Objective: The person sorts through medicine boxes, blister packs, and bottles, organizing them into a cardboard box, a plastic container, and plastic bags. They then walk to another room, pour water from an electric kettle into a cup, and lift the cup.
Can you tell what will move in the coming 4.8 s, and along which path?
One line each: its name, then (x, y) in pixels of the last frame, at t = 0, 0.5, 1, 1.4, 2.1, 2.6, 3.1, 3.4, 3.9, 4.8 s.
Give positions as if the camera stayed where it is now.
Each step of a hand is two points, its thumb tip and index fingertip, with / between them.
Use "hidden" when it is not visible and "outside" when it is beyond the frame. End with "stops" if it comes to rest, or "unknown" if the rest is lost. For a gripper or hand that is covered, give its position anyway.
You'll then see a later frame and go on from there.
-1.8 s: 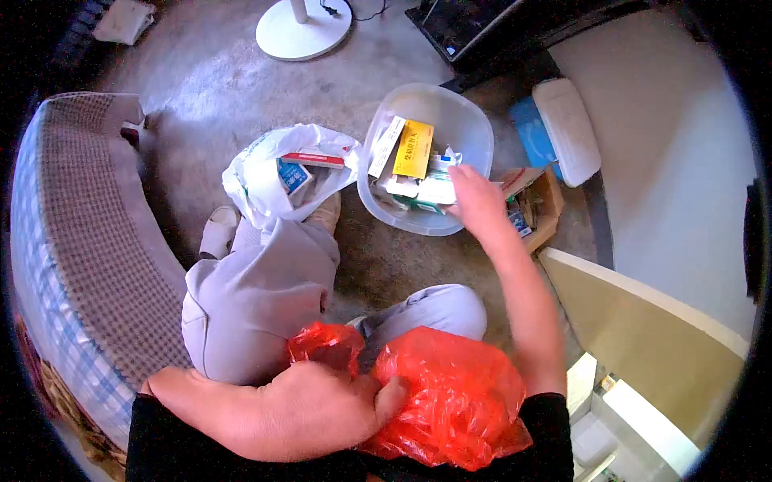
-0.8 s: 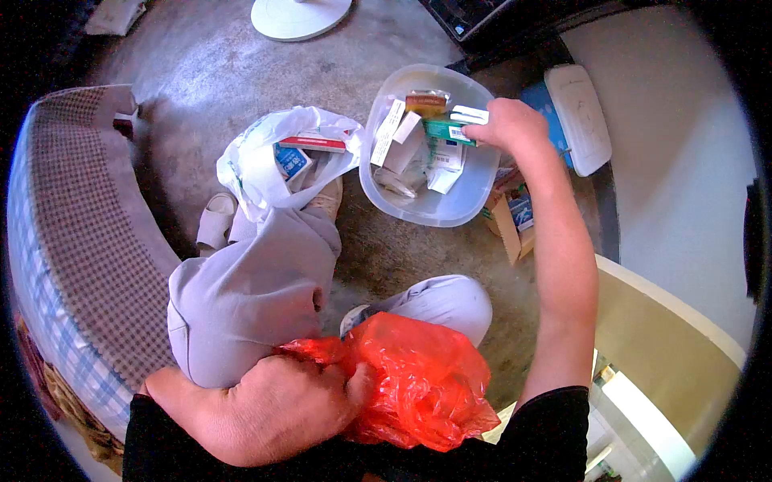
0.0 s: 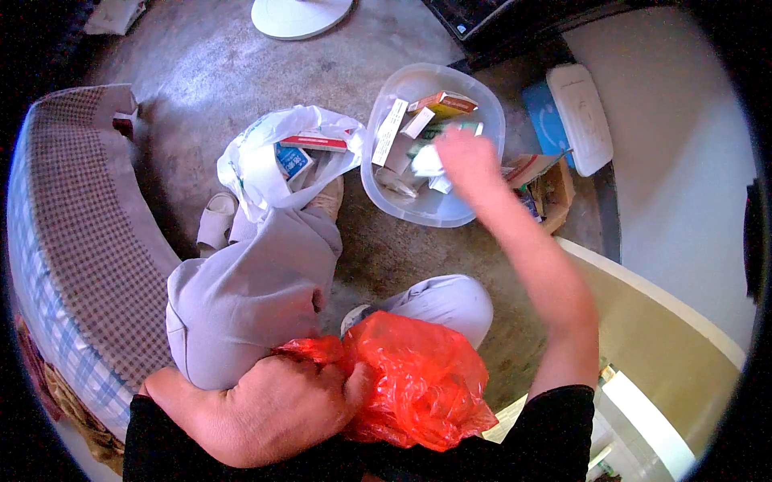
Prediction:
folded white paper packets: (428, 160) (422, 151) (417, 143) (435, 127) (470, 108) (490, 123) (435, 152) (413, 163) (390, 129) (504, 142)
red and white medicine box: (390, 131) (390, 131) (390, 131) (390, 131) (390, 131) (390, 131) (390, 131) (390, 131) (393, 146) (466, 139)
clear plastic bag: hidden hidden (411, 165) (434, 156) (457, 130) (462, 143) (440, 163) (447, 168) stops
left hand: (356, 387)/(345, 346) (365, 386)/(365, 321) (348, 391)/(368, 333) unknown
right hand: (453, 154)/(452, 152) (406, 185)/(406, 177) (438, 149)/(430, 141) (453, 139)/(450, 127) (482, 121)/(485, 105) (497, 136)/(498, 122) (458, 164)/(452, 147) (434, 170)/(431, 162) (383, 148)/(401, 146) (482, 148)/(477, 148)

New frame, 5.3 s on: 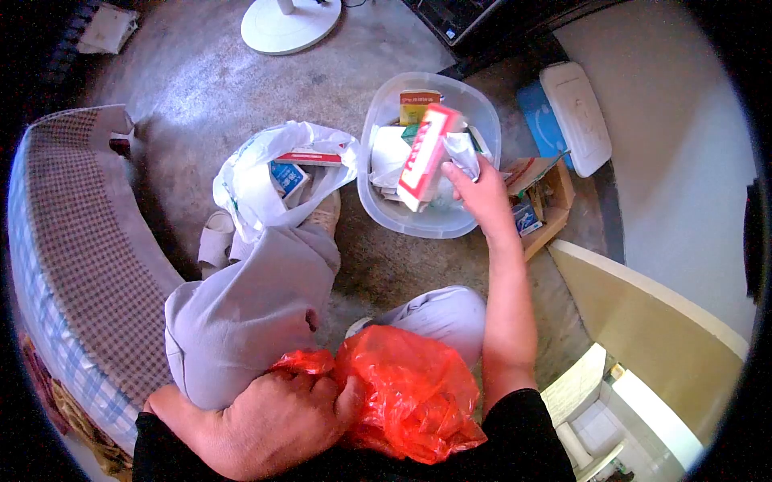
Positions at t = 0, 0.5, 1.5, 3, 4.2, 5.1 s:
red plastic bag: (405, 393) (375, 409) (401, 179) (586, 61) stops
clear plastic container: (428, 155) (428, 155) (428, 155) (437, 155) (623, 78) (623, 78)
open cardboard box: (537, 205) (537, 205) (537, 205) (537, 205) (525, 204) (628, 154)
folded white paper packets: (462, 154) (386, 412) (423, 156) (498, 192) (539, 233) (651, 194)
red and white medicine box: (427, 157) (394, 151) (394, 151) (394, 151) hidden hidden
left hand: (354, 387)/(366, 353) (334, 405)/(355, 370) (331, 407)/(353, 372) (333, 405)/(356, 372) (329, 410)/(352, 380) (332, 408)/(355, 379)
right hand: (454, 165)/(458, 158) (388, 400)/(352, 372) (430, 178)/(429, 161) (489, 199)/(487, 199) (531, 233)/(533, 244) (640, 188)/(633, 194)

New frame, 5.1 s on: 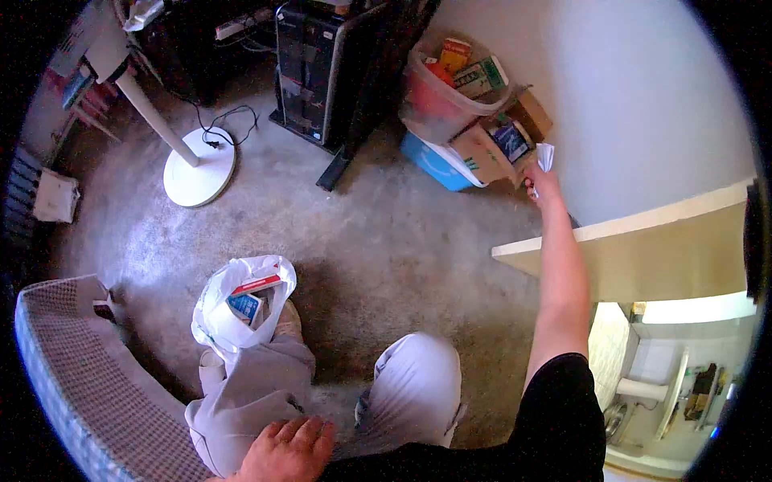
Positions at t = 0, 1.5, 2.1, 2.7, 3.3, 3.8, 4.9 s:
white plastic bag of medicine: (244, 304) (226, 306) (218, 301) (506, 55) (473, 71) (499, 70) (499, 70)
folded white paper packets: (545, 157) (244, 270) (211, 291) hidden (568, 47) (584, 10) outside
left hand: (323, 456)/(331, 430) (319, 458)/(324, 428) (316, 454)/(326, 430) (321, 464)/(330, 439) (318, 460)/(326, 436) (325, 453)/(330, 427) (293, 407)/(308, 388)
right hand: (532, 160)/(530, 169) (239, 290)/(238, 281) (218, 301)/(215, 300) unknown

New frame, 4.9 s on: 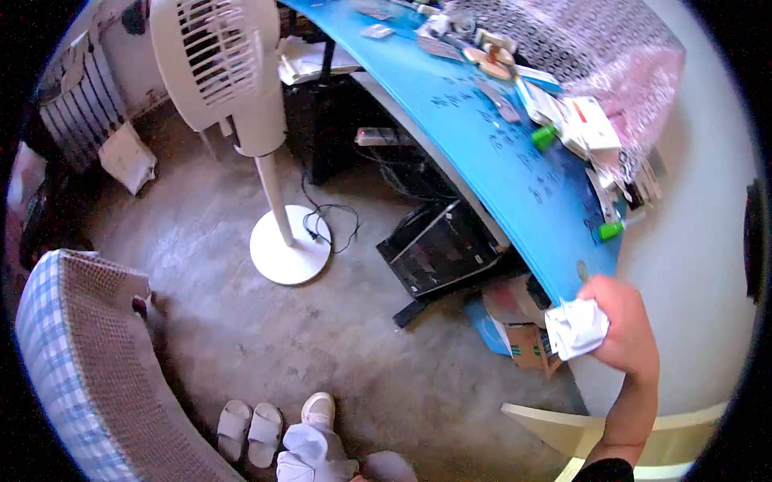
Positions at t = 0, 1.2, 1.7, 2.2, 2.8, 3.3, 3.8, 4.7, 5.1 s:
right hand: (567, 332)/(580, 308) outside unknown

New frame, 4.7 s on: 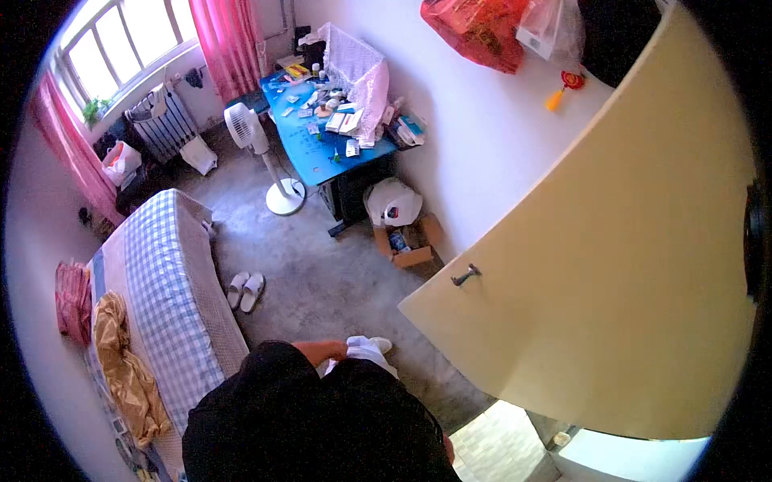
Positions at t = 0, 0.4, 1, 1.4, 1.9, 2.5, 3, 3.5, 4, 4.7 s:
folded white paper packets: hidden hidden hidden hidden (393, 462) outside outside hidden hidden hidden
left hand: (346, 362)/(341, 356) (366, 357)/(361, 353) (369, 357)/(365, 354) (340, 348)/(336, 346) (378, 337)/(377, 338) (429, 397)/(428, 394) (468, 431)/(465, 427) (537, 453)/(535, 452) (549, 462)/(547, 460) (595, 398)/(593, 398)
right hand: (443, 435)/(439, 431) (440, 414)/(437, 412) (447, 423)/(446, 420) (415, 450)/(417, 442) (392, 461)/(398, 452) outside outside outside outside (584, 478)/(582, 477)

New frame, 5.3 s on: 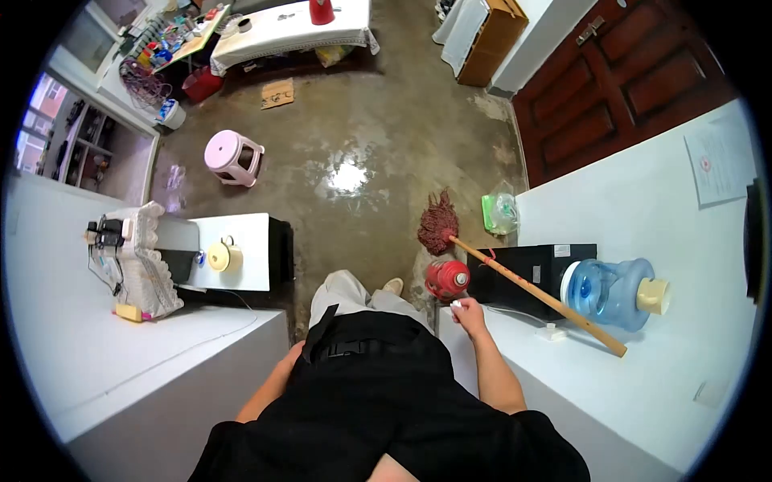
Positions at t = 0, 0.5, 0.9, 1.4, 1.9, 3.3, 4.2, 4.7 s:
folded white paper packets: (456, 308) (466, 258) (514, 208) hidden hidden hidden hidden hidden
left hand: (316, 356)/(318, 352) (315, 230)/(315, 232) (336, 126)/(337, 129) (395, 120)/(391, 126) (409, 120)/(406, 122) (299, 72)/(299, 76) (242, 71)/(244, 73) (260, 38)/(263, 40)
right hand: (452, 308)/(455, 306) (466, 255)/(467, 256) (518, 206)/(516, 210) (546, 196)/(538, 204) (497, 167)/(495, 169) (399, 38)/(398, 37) outside outside

